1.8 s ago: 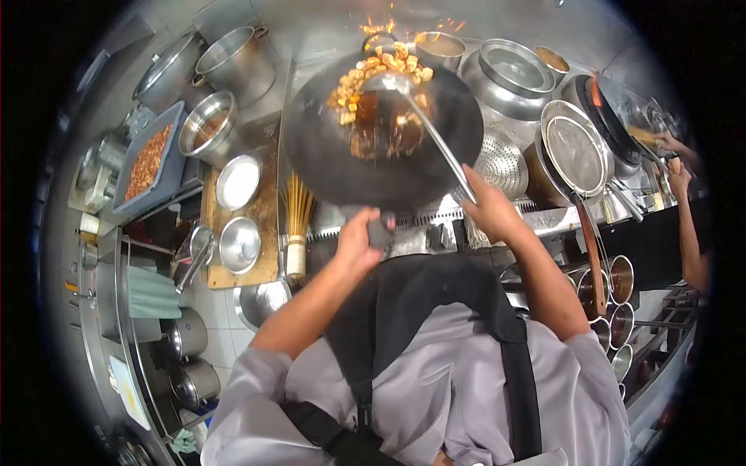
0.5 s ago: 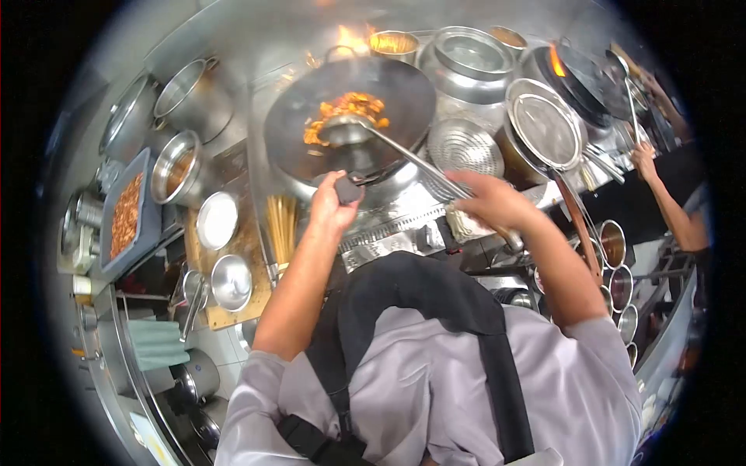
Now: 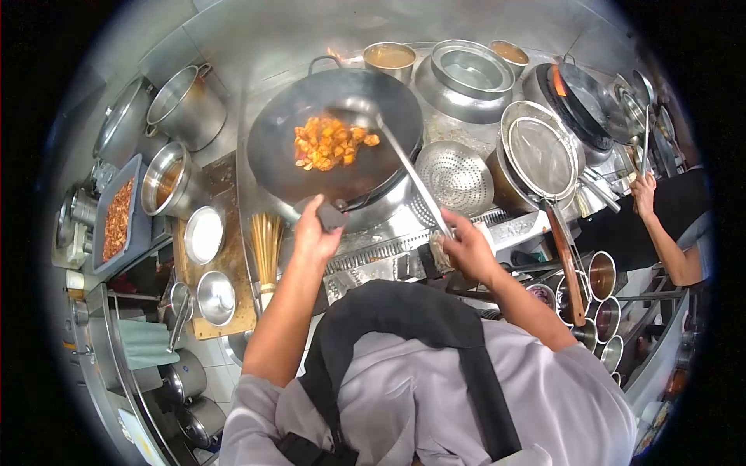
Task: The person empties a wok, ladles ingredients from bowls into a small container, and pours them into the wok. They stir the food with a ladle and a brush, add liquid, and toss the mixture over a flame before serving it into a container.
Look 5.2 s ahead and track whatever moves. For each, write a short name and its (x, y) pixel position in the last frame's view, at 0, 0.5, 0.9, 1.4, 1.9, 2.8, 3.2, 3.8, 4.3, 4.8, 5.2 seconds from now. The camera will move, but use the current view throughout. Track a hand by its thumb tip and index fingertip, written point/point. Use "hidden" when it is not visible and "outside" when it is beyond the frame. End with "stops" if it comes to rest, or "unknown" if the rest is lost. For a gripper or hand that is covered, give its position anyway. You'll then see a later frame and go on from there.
steel ladle with wooden handle: (402, 161) (468, 118) (511, 93) (503, 71) (468, 29) (211, 237) (213, 265) (209, 269) (207, 278) (360, 164) (377, 164)
dark gray cloth: (330, 216) (306, 293) (298, 301) (295, 313) (293, 335) (199, 273) (201, 268) (198, 272) (195, 298) (278, 296) (309, 259)
left hand: (320, 196)/(322, 196) (292, 280)/(298, 278) (287, 288)/(293, 284) (287, 301)/(292, 298) (280, 326)/(286, 322) (195, 265)/(186, 270) (202, 260)/(188, 262) (196, 266)/(187, 265) (191, 290)/(187, 284) (267, 286)/(281, 275) (280, 247)/(310, 240)
right hand: (442, 240)/(445, 212) (494, 95)/(495, 97) (533, 114)/(536, 118) (507, 99)/(505, 97) (470, 62)/(469, 59) (263, 281)/(255, 255) (259, 304)/(247, 274) (241, 303)/(236, 282) (244, 291)/(231, 288) (391, 222)/(384, 195) (413, 215)/(406, 184)

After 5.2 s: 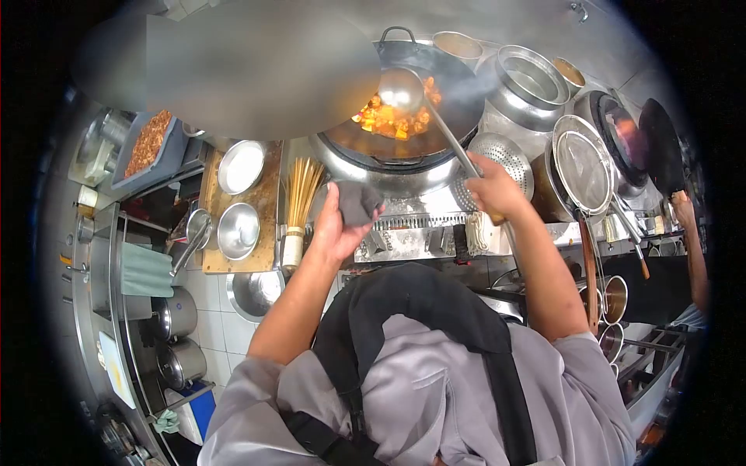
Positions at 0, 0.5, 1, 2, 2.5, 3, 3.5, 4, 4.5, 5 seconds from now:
black wok: (399, 101) (397, 102) (396, 108) (395, 114) (390, 126) (392, 112) (394, 116) (394, 116) (396, 111) (393, 109)
steel ladle with wooden handle: (443, 130) (426, 130) (442, 141) (435, 136) (432, 139) (442, 178) (448, 170) (448, 168) (444, 166) (473, 141)
dark gray cloth: (356, 203) (395, 159) (386, 191) (379, 207) (371, 230) (378, 178) (371, 191) (366, 189) (368, 184) (357, 176)
left hand: (330, 183)/(360, 185) (385, 141)/(393, 147) (384, 173)/(383, 172) (376, 184)/(374, 183) (372, 204)/(370, 200) (380, 156)/(383, 158) (368, 171)/(374, 173) (363, 170)/(368, 172) (367, 163)/(370, 168) (355, 156)/(359, 161)
right hand: (467, 185)/(464, 157) (465, 201)/(462, 169) (479, 229)/(477, 186) (473, 217)/(473, 175) (468, 230)/(471, 185) (492, 275)/(492, 231) (506, 268)/(502, 221) (505, 260)/(501, 214) (501, 255)/(495, 208) (488, 224)/(491, 196)

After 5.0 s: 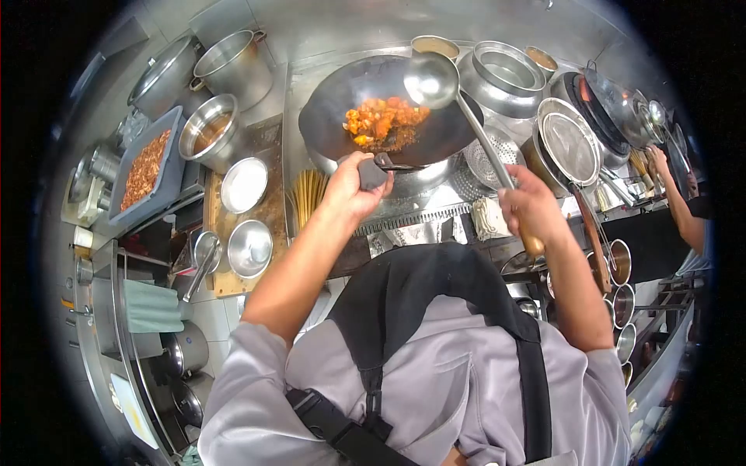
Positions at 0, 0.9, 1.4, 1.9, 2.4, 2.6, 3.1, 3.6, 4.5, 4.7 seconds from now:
black wok: (390, 112) (391, 154) (424, 148) (428, 147) (408, 155) (418, 172) (546, 420) outside outside outside
steel ladle with wooden handle: (476, 128) (445, 204) (445, 204) (445, 204) (438, 221) (427, 253) outside outside outside outside
dark gray cloth: (372, 174) (369, 238) (399, 236) (395, 237) (369, 255) (344, 266) (401, 415) outside outside outside
left hand: (368, 155)/(372, 160) (373, 219)/(367, 217) (402, 216)/(391, 220) (394, 215)/(388, 219) (370, 235)/(373, 240) (351, 248)/(355, 250) (422, 410)/(414, 418) outside outside outside
right hand: (503, 197)/(499, 174) (466, 269)/(466, 261) (466, 271)/(464, 252) (470, 265)/(476, 259) (455, 261)/(444, 261) (426, 307)/(422, 294) outside outside outside outside

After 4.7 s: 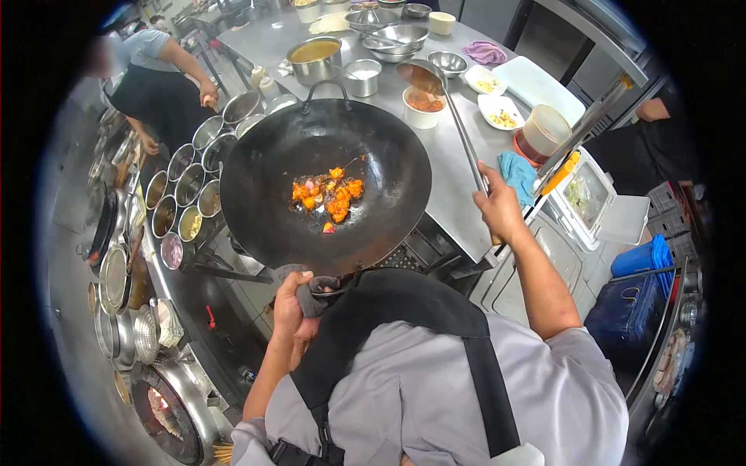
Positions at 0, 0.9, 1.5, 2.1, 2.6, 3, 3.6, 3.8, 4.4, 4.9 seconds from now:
black wok: (326, 186) (307, 172) (279, 190) (264, 187) (277, 184) (293, 177) (300, 168) (310, 177) (246, 218) (155, 306)
steel ladle with wooden handle: (460, 130) (351, 225) (326, 224) (250, 237) (356, 178) (415, 149) (356, 126) (463, 86) (475, 129) (450, 117)
dark gray cloth: (307, 291) (302, 278) (273, 292) (244, 288) (257, 289) (282, 276) (285, 267) (290, 277) (249, 332) (183, 398)
left hand: (306, 276)/(316, 276) (310, 267)/(303, 263) (273, 277)/(275, 274) (249, 275)/(246, 272) (260, 272)/(261, 272) (284, 260)/(287, 259) (286, 250)/(283, 250) (284, 263)/(283, 263) (234, 316)/(233, 311) (169, 382)/(172, 379)
right hand: (478, 196)/(482, 164) (383, 258)/(386, 239) (403, 256)/(396, 234) (347, 277)/(322, 261) (470, 207)/(447, 185) (497, 179)/(484, 160) (483, 166)/(416, 155) (564, 149)/(514, 126) (493, 172)/(492, 147) (470, 173)/(476, 144)

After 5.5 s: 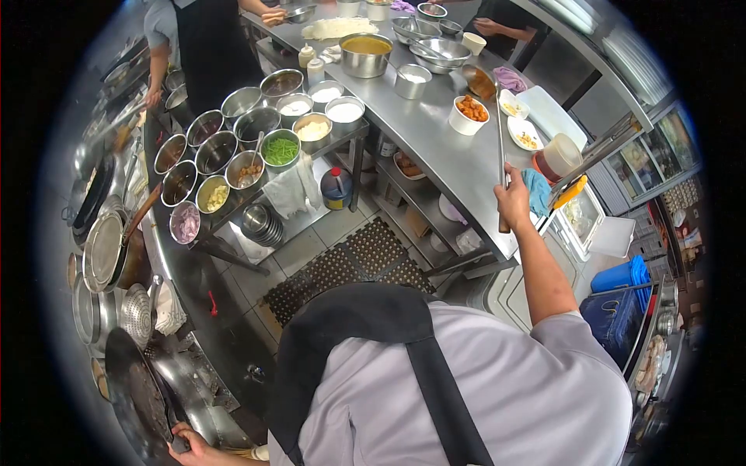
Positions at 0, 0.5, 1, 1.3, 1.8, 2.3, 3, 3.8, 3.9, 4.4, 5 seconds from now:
black wok: (138, 396) (149, 422) (152, 422) (146, 417) stops
steel ladle with wooden handle: (500, 134) (447, 57) (124, 374) (112, 374) (93, 371) (73, 308) (76, 331) (129, 391) (128, 388) (126, 389) (132, 392)
dark gray cloth: (179, 443) (172, 429) (160, 409) (163, 413) outside outside stops
bamboo wok brush: (239, 457) (239, 457) (239, 457) (239, 457) (239, 457) (239, 457) (240, 458) (151, 426) (150, 428) (148, 421) (154, 432)
left hand: (167, 439)/(168, 421) (162, 429)/(164, 415) (155, 408)/(156, 409) (157, 420)/(159, 415) outside outside (255, 449)/(246, 465) (161, 444)/(155, 443) (156, 448)/(149, 446) (154, 442)/(150, 437) (158, 453)/(153, 450)
right hand: (501, 188)/(507, 168) (504, 125)/(498, 125) (167, 351)/(151, 347) (133, 359)/(125, 356) (90, 365)/(90, 364) (81, 306)/(78, 302) (61, 312)/(62, 313) (112, 370)/(115, 369) (111, 369)/(115, 368) (112, 368)/(113, 367) (117, 369)/(120, 371)

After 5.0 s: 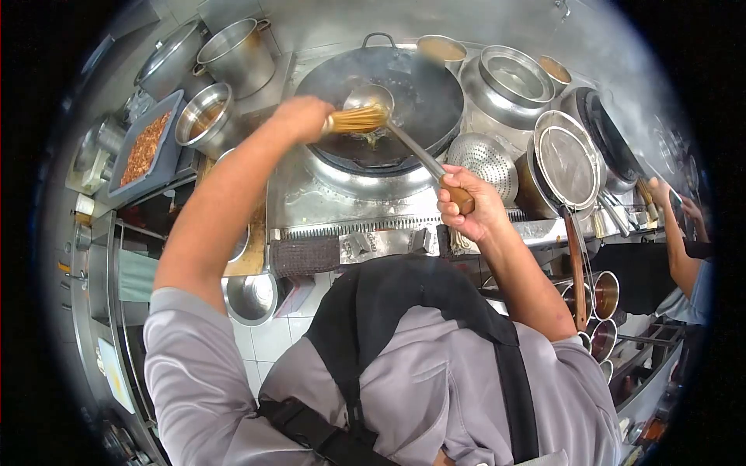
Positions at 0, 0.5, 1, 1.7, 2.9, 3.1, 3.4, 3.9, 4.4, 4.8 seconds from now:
steel ladle with wooden handle: (410, 144) (403, 153) (423, 142) (428, 146) (489, 225) (489, 225) (489, 225) (501, 225) (543, 97) (538, 85)
bamboo wok brush: (353, 120) (379, 114) (309, 98) (378, 106) (421, 85) (426, 123) (424, 96) (416, 78) (428, 95) (362, 118)
left hand: (321, 127)/(328, 119) (348, 140)/(350, 125) (282, 114)/(293, 99) (348, 132)/(350, 120) (408, 102)/(404, 92) (398, 126)/(399, 114) (398, 110)/(397, 103) (408, 102)/(402, 92) (403, 120)/(401, 106) (334, 139)/(331, 127)
right hand: (448, 177)/(443, 168) (437, 181)/(440, 183) (466, 212)/(460, 189) (465, 188)/(457, 175) (463, 273)/(465, 266) (460, 270)/(461, 266) (461, 265)/(458, 265) (488, 299)/(489, 298) (541, 130)/(547, 125) (556, 87)/(558, 92)

